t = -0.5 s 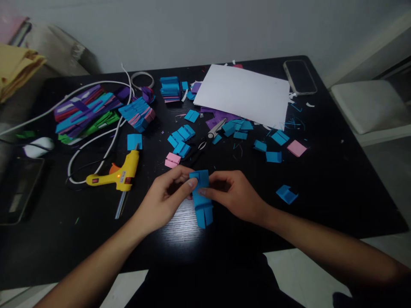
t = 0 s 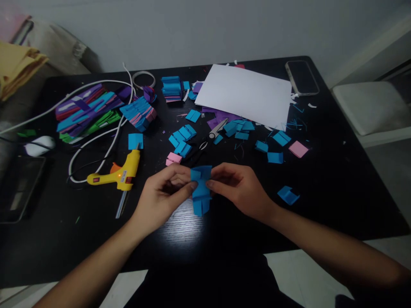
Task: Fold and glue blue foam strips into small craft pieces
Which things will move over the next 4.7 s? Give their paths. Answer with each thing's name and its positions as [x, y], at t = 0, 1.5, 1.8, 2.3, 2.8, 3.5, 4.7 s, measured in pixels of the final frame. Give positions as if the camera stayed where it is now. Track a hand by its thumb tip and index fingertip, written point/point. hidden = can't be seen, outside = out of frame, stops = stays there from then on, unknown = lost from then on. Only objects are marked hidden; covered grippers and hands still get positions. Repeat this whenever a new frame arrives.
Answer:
left hand: [196, 184]/[197, 180] [199, 186]/[201, 187] [201, 186]/[202, 187] [198, 186]/[198, 190] [198, 181]/[198, 186] [196, 175]/[195, 173] [194, 184]/[197, 171]
right hand: [203, 188]/[205, 180] [203, 186]/[203, 186] [204, 186]/[204, 188] [206, 187]/[207, 189] [206, 186]/[204, 182] [199, 206]/[199, 180] [202, 192]/[208, 179]

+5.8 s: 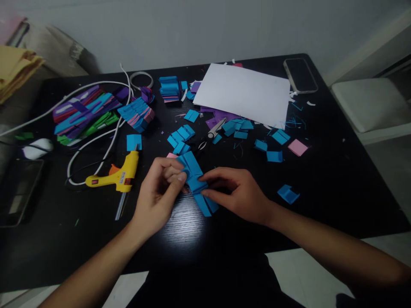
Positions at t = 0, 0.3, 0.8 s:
blue foam strip with slit ends: [196, 182] [198, 177] [199, 174]
left hand: [186, 173]/[180, 170] [192, 180]/[181, 174] [197, 184]/[189, 178]
right hand: [202, 194]/[197, 182] [206, 183]/[201, 177] [203, 186]/[211, 175]

